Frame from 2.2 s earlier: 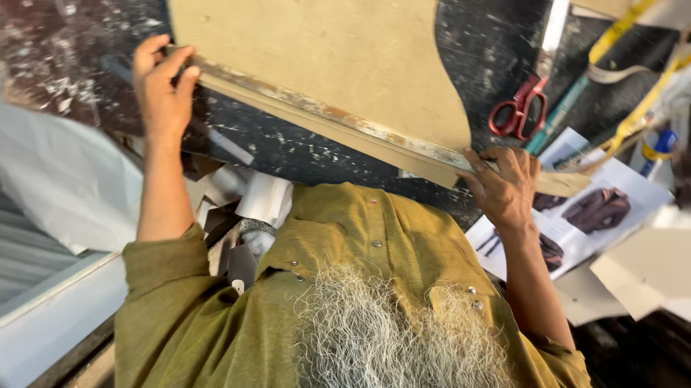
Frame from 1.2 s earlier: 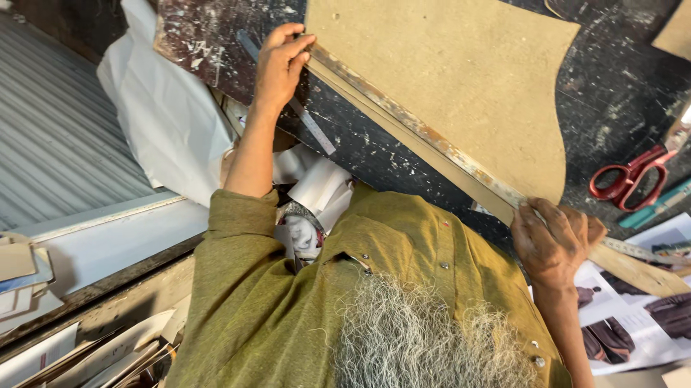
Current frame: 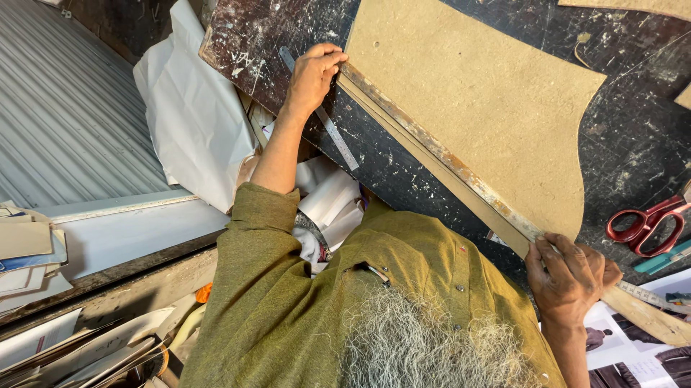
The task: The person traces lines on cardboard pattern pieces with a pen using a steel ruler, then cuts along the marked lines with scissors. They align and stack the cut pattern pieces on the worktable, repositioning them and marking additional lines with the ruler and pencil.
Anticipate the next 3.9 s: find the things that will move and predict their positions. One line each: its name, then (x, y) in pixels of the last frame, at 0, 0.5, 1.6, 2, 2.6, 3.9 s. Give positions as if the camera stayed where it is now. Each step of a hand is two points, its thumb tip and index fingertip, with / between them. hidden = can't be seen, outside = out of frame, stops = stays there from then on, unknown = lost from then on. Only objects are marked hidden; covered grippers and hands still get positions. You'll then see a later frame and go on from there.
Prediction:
long curved wooden ruler: (497, 200) (499, 206) (610, 223) (644, 266) (501, 204) (482, 185)
left hand: (339, 67)/(349, 55) (368, 90)/(343, 59) (312, 106)/(315, 96) (313, 108)/(319, 96) (315, 98)/(312, 85) (344, 59)/(355, 53)
right hand: (537, 250)/(541, 249) (536, 245)/(543, 249) (624, 269)/(631, 256) (634, 277)/(653, 264) (543, 260)/(552, 244) (549, 260)/(555, 248)

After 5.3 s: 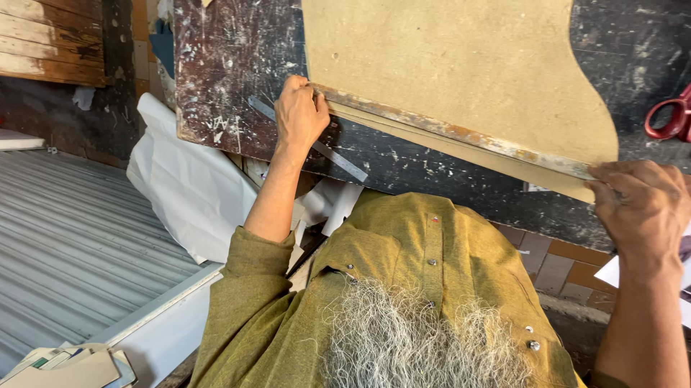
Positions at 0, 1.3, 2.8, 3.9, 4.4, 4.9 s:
yellow pencil: outside outside outside outside (491, 147) (520, 161)
left hand: (321, 94)/(312, 91) (323, 93)/(310, 85) (358, 118)/(306, 111) (375, 106)/(332, 97) (385, 99)/(338, 72) (391, 96)/(353, 81)
right hand: (601, 184)/(603, 178) (595, 182)/(598, 187) (599, 189)/(608, 177) outside (476, 150)/(482, 136) (503, 161)/(509, 150)

